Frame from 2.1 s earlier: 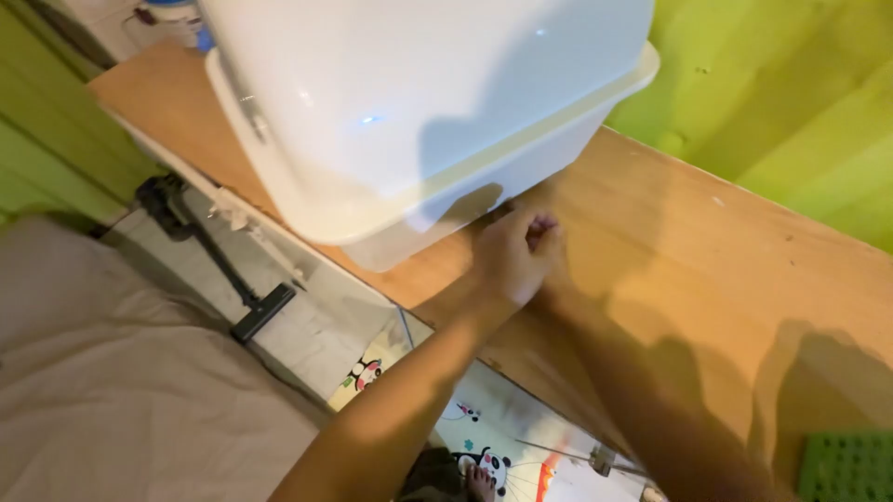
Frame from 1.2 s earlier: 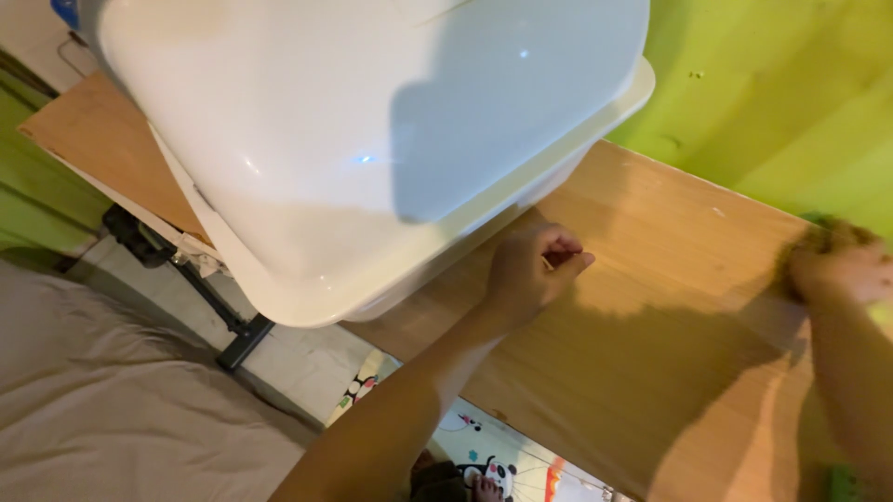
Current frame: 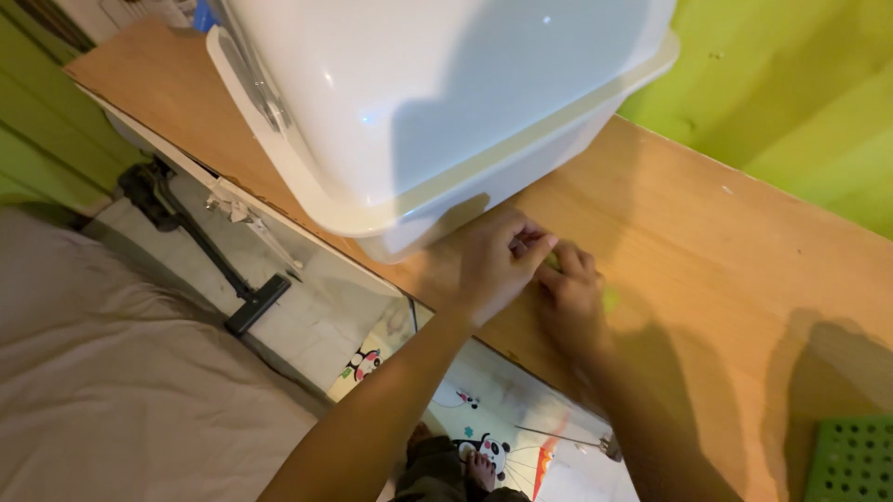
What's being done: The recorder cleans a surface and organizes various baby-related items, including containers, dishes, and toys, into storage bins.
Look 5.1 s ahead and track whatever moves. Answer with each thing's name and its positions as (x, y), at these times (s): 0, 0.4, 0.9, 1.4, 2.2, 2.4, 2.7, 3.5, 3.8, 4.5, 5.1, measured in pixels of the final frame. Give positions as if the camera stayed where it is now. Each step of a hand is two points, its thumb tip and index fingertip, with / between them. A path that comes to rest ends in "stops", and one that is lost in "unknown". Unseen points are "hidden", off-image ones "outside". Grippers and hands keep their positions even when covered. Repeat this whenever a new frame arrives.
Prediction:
yellow-green cleaning cloth: (579, 279) (788, 283) (746, 288) (796, 320) (688, 199) (581, 189) (506, 242) (691, 279) stops
white storage bin with clear lid: (440, 105) (440, 105) (440, 105) (440, 105) (440, 105) (440, 105) (440, 105) (446, 67) (437, 65) (471, 94) (541, 139)
left hand: (553, 239)/(539, 239) (518, 242)/(507, 243) (459, 227)/(453, 231) (570, 227)/(557, 236) (467, 240)/(450, 251) (391, 240)/(389, 242) (307, 194)/(313, 190) (252, 95)/(283, 88) (181, 40)/(249, 28) (249, 94)/(280, 67) (299, 208)/(349, 162)
right hand: (543, 286)/(534, 259) (760, 266)/(782, 258) (724, 278)/(746, 276) (757, 317)/(770, 292) (660, 196)/(670, 179) (548, 180)/(581, 153) (509, 261)/(484, 233) (591, 201)/(607, 166) (519, 192)/(537, 159) (604, 225)/(580, 184) (617, 262)/(612, 234)

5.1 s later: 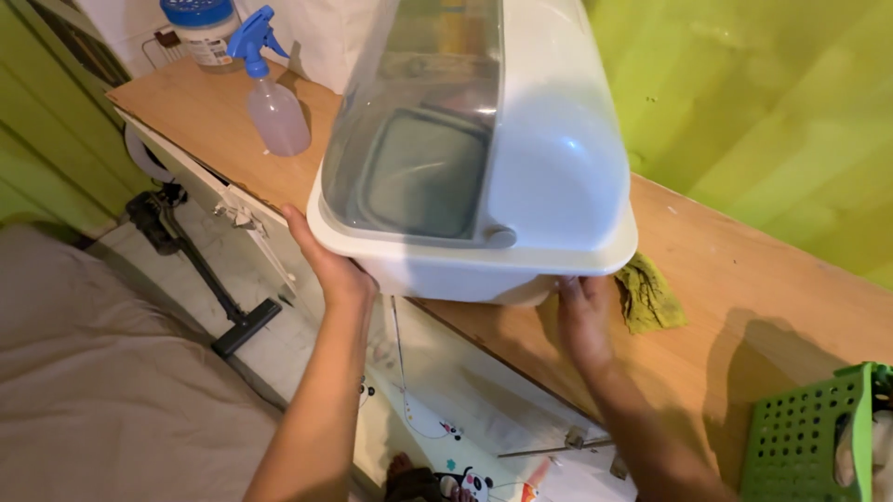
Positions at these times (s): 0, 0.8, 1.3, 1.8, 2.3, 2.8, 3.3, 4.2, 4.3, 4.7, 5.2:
white storage bin with clear lid: (474, 153) (459, 87) (441, 79) (447, 74) (417, 119) stops
spray bottle with blue trigger: (274, 100) (274, 100) (274, 100) (274, 100) (274, 100) (274, 100) (274, 100) (261, 107) (255, 111) (274, 164) (583, 214)
left hand: (283, 212)/(331, 178) (479, 182)/(398, 129) (465, 160)/(399, 115) (460, 152)/(395, 108) (475, 197)/(470, 197) (505, 245)/(491, 261) (348, 210)/(338, 209) (240, 160)/(238, 149) (238, 161)/(237, 153) (258, 180)/(253, 173) (467, 234)/(462, 234)
right hand: (566, 270)/(565, 248) (592, 157)/(565, 141) (554, 132)/(539, 127) (551, 120)/(537, 117) (610, 203)/(614, 193) (604, 255)/(605, 253) (371, 222)/(373, 211) (245, 132)/(260, 77) (237, 135)/(246, 77) (256, 198)/(265, 140) (521, 250)/(582, 213)

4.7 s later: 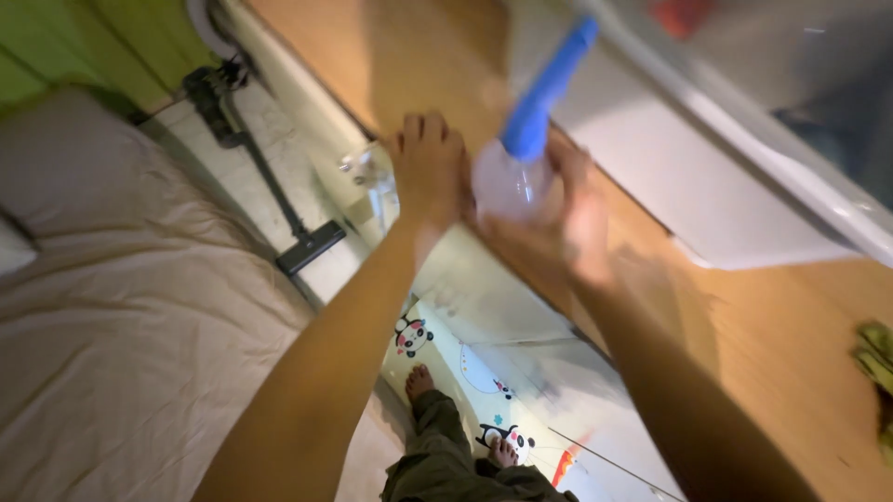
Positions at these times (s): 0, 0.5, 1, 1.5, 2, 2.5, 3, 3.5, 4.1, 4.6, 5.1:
yellow-green cleaning cloth: (878, 370) (878, 370) (878, 370) outside (873, 323) (784, 256) outside (702, 328) (520, 131) (452, 128) (632, 205)
spray bottle with blue trigger: (519, 160) outside outside outside stops
left hand: (458, 161)/(454, 149) (782, 338)/(771, 334) outside outside (777, 326)/(763, 320) (730, 320)/(720, 318) (829, 364)/(821, 362) (714, 293)/(693, 291) (435, 224)/(416, 225) (479, 230)/(455, 207) (776, 310)/(757, 287)
right hand: (492, 213)/(544, 134) outside outside outside (889, 350)/outside (786, 279)/(780, 246) outside (686, 362)/(715, 316) (487, 141)/(495, 105) (439, 146)/(438, 136) (664, 368)/(669, 340)

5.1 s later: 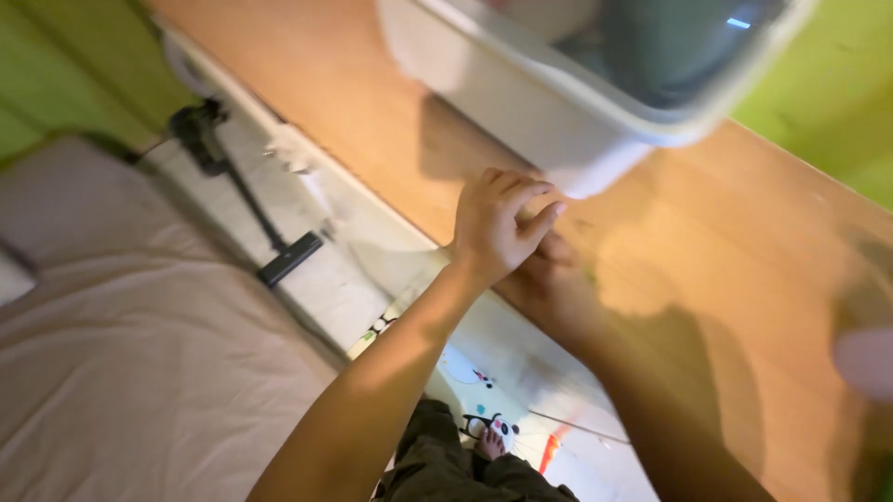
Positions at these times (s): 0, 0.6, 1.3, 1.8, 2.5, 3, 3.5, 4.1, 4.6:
yellow-green cleaning cloth: (495, 156) (688, 211) (822, 241) (786, 240) (789, 262) stops
spray bottle with blue trigger: (868, 363) (868, 363) (868, 363) (868, 363) (868, 363) (868, 363) (868, 363) outside outside
left hand: (560, 206)/(546, 191) (594, 237)/(581, 222) (562, 231)/(560, 225) (612, 222)/(588, 236) (573, 207)/(566, 202) (599, 220)/(593, 213) (769, 336)/(755, 320) outside outside
right hand: (501, 279)/(498, 252) (678, 229)/(682, 228) (797, 242)/(812, 225) (767, 258)/(788, 219) (583, 228)/(585, 227) (619, 223)/(624, 221) (843, 301)/(851, 294) outside outside

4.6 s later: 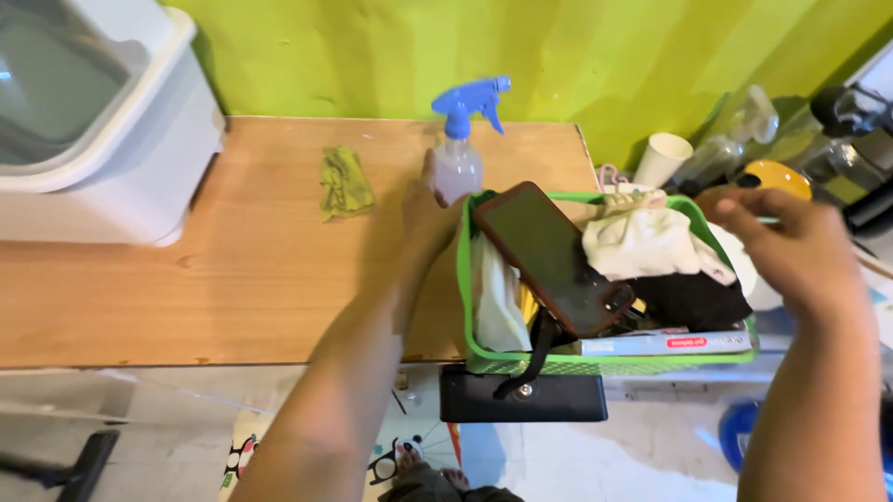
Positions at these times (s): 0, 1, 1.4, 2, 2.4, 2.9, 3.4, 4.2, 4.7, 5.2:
spray bottle with blue trigger: (458, 156) (479, 113) stops
green perforated basket: (607, 286) (388, 230) (319, 210) (290, 225) stops
white baby cloth: (645, 240) (645, 240) (645, 240) (286, 133) (305, 103) (361, 52) (600, 125) (547, 199) (582, 187) (582, 187)
black fabric item: (687, 300) (687, 300) (687, 300) (687, 300) (687, 300) (687, 300) (687, 300) (687, 300) (687, 300) (343, 164)
smartphone in dark red case: (551, 258) (551, 258) (551, 258) (551, 258) (551, 258) (551, 258) (551, 258) (551, 258) (551, 258) (214, 161)
left hand: (472, 201)/(428, 154) (240, 174)/(235, 208) (173, 199)/(118, 184) (258, 195)/(219, 153) (248, 166)/(244, 128) (275, 79)/(261, 72) (571, 187)/(566, 162) (558, 238)/(544, 191) (359, 178)/(337, 168) (334, 195)/(207, 152)
right hand: (725, 211)/(730, 207) (479, 174)/(472, 164) (382, 123)/(385, 130) (306, 156)/(303, 121) (303, 121)/(298, 100) (369, 46)/(352, 41) (579, 125)/(596, 95) (558, 206)/(561, 179) (380, 177)/(386, 108) (361, 184)/(354, 135)

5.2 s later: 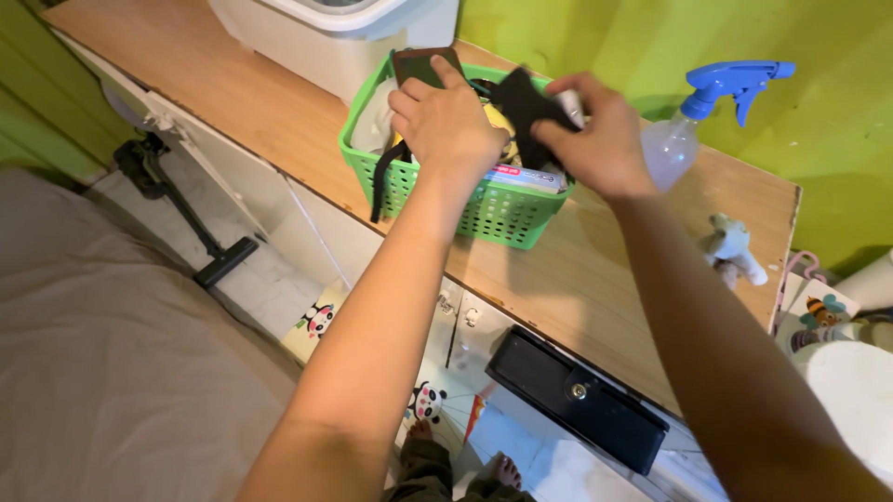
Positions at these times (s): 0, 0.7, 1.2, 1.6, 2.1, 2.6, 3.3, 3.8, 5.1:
black fabric item: (530, 112) (645, 180) (734, 262) (709, 262) (759, 246) stops
smartphone in dark red case: (426, 72) (501, 30) (697, 194) (613, 236) stops
small dark green hanger: hidden (490, 108) (490, 108) (490, 108) (490, 108) (483, 87) (790, 35) outside outside
left hand: (507, 136)/(433, 57) (556, 98)/outside (730, 266)/(706, 181) (650, 284)/(617, 233) (668, 243)/(662, 230) (515, 120)/(480, 138) (638, 79)/(674, 44) (890, 233)/outside (859, 273)/(866, 260)
right hand: (535, 137)/(552, 91) (651, 198)/(671, 164) (696, 267)/(725, 224) (690, 270)/(735, 226) (690, 144)/(684, 123) (534, 156)/(530, 126) (653, 94)/(677, 79) (874, 238)/outside (880, 261)/(881, 261)

